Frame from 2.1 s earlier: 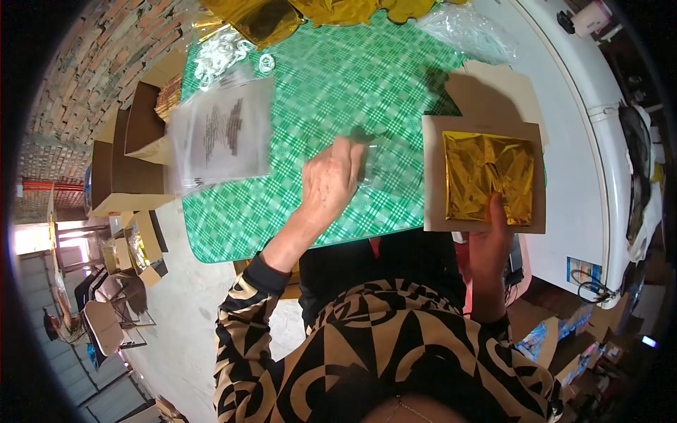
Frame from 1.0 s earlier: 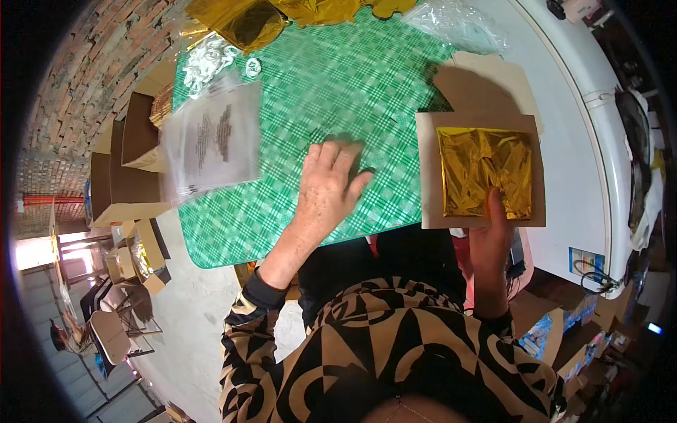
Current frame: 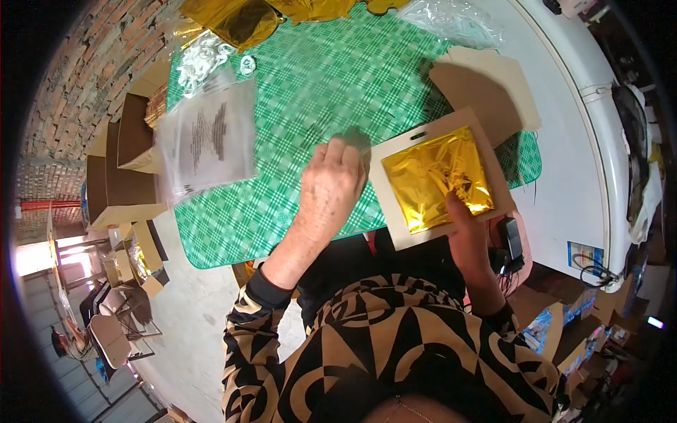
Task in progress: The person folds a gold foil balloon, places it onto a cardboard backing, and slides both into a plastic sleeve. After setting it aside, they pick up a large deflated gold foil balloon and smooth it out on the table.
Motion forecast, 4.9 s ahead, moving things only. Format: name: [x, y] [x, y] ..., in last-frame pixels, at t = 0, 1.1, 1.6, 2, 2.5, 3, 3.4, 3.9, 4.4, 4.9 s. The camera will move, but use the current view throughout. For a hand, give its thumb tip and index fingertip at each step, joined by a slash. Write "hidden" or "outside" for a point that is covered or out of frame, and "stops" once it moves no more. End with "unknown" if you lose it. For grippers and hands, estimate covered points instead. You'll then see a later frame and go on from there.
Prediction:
folded gold foil balloon: [438, 179] [402, 198] [406, 193] [404, 192] [397, 182] [388, 171] [381, 170] [379, 165] [368, 179] [342, 228]
cardboard backing card: [439, 179] [401, 199] [405, 195] [402, 193] [395, 183] [387, 170] [382, 166] [379, 166] [362, 184] [336, 230]
clear plastic sleeve: [325, 109] [325, 108] [325, 109] [326, 109] [332, 120] [329, 106] [333, 105] [339, 108] [330, 129] [320, 191]
left hand: [357, 165]/[350, 161] [351, 163]/[347, 156] [355, 159]/[349, 149] [360, 162]/[352, 155] [368, 172]/[363, 168] [352, 166]/[360, 148] [353, 155]/[354, 144] [289, 135]/[258, 113] [338, 221]/[323, 187] [307, 261]/[298, 232]
right hand: [449, 195]/[447, 179] [412, 211]/[405, 190] [423, 199]/[413, 184] [419, 197]/[407, 185] [404, 197]/[396, 175] [393, 188]/[386, 164] [388, 186]/[383, 154] [398, 177]/[395, 151] [383, 195]/[386, 164] [411, 214]/[389, 198]

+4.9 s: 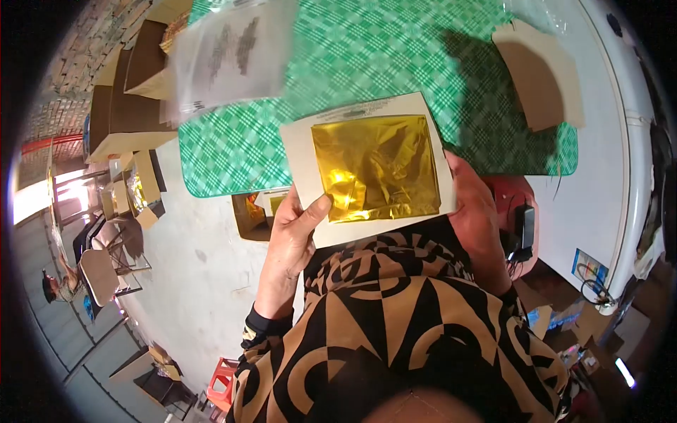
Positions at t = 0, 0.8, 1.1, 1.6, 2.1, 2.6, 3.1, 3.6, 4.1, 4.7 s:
folded gold foil balloon: [377, 168] [384, 200] [389, 184] [387, 177] [386, 157] [388, 141] [391, 129] [384, 79] [382, 75] [379, 65]
cardboard backing card: [369, 169] [376, 193] [381, 180] [380, 170] [381, 143] [382, 127] [386, 112] [377, 68] [375, 66] [373, 63]
clear plastic sleeve: [360, 122] [374, 169] [379, 168] [380, 167] [381, 147] [381, 132] [385, 118] [378, 79] [376, 75] [373, 71]
left hand: [328, 200]/[321, 166] [318, 232]/[322, 211] [320, 227]/[326, 198] [329, 226]/[330, 200] [318, 204]/[334, 205] [333, 195]/[339, 200] [328, 169]/[340, 178] [343, 162]/[324, 134] [412, 132]/[418, 93] [411, 109]/[415, 70]
right hand: [459, 169]/[436, 146] [444, 207]/[445, 222] [442, 206]/[439, 200] [442, 221]/[434, 196] [451, 185]/[444, 197] [453, 174]/[444, 180] [451, 160]/[446, 171] [457, 153]/[466, 131] [454, 131]/[449, 103] [454, 132]/[449, 103]

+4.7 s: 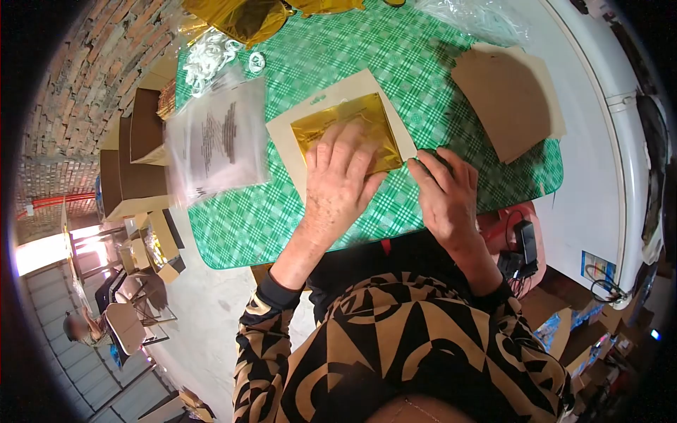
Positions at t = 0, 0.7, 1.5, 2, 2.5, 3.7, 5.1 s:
left hand: [380, 177]/[374, 142] [386, 157]/[385, 112] [361, 142]/[357, 101] [350, 125]/[347, 92] [359, 132]/[349, 91] [366, 168]/[376, 138] [375, 153]/[378, 122]
right hand: [425, 187]/[414, 163] [425, 187]/[416, 163] [416, 190]/[407, 170] [374, 213]/[373, 173] [371, 219]/[374, 169] [378, 209]/[376, 180] [379, 203]/[377, 180]

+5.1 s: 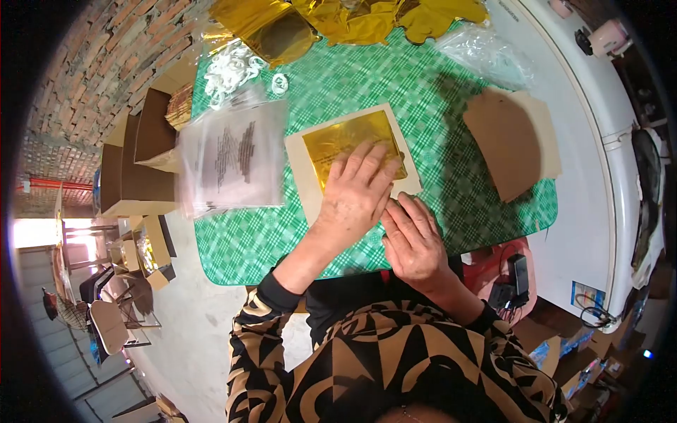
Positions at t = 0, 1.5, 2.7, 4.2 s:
left hand: [389, 187]/[396, 159] [387, 177]/[402, 142] [402, 219]/[414, 180] [400, 225]/[412, 186]
right hand: [390, 235]/[390, 213] [393, 237]/[392, 216] [495, 71]/[496, 71] [437, 259]/[441, 255]

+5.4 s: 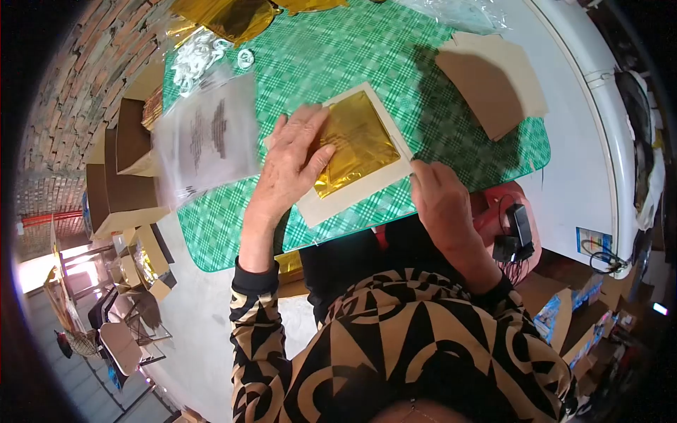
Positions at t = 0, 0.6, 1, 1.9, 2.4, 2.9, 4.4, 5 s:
left hand: [331, 149]/[325, 111] [327, 151]/[329, 114] [327, 151]/[329, 116] [326, 162]/[327, 122] [326, 165]/[327, 126] [325, 163]/[327, 124] [324, 165]/[326, 127] [321, 160]/[317, 121]
right hand: [417, 181]/[415, 167] [414, 186]/[409, 155] [416, 173]/[409, 150] [410, 167]/[401, 146] [412, 174]/[399, 140] [407, 175]/[404, 153] [407, 203]/[408, 168] [418, 188]/[418, 169]

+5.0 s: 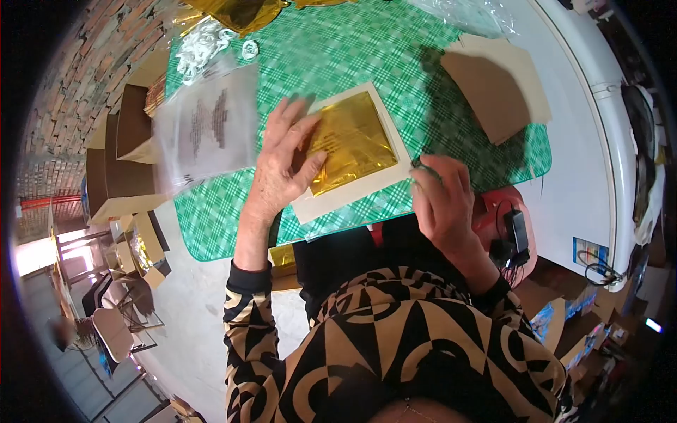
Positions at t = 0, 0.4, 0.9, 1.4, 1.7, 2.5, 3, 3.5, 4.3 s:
folded gold foil balloon: [346, 142] [333, 148] [332, 148] [330, 148] [330, 150] [346, 111] stops
cardboard backing card: [340, 149] [331, 155] [331, 156] [329, 156] [328, 158] [344, 118] stops
clear plastic sleeve: [342, 152] [333, 158] [332, 159] [330, 159] [329, 161] [346, 122] stops
left hand: [320, 155]/[318, 115] [308, 183]/[302, 150] [311, 183]/[307, 150] [317, 186]/[317, 155] [320, 188]/[316, 153] [391, 161]/[397, 119] unknown
right hand: [416, 188]/[417, 169] [405, 155]/[396, 126] [402, 159]/[388, 130] [398, 159]/[385, 126] [399, 158]/[389, 125] [426, 191]/[419, 175] [430, 172]/[425, 159] [422, 165]/[426, 164] [418, 169]/[420, 162]

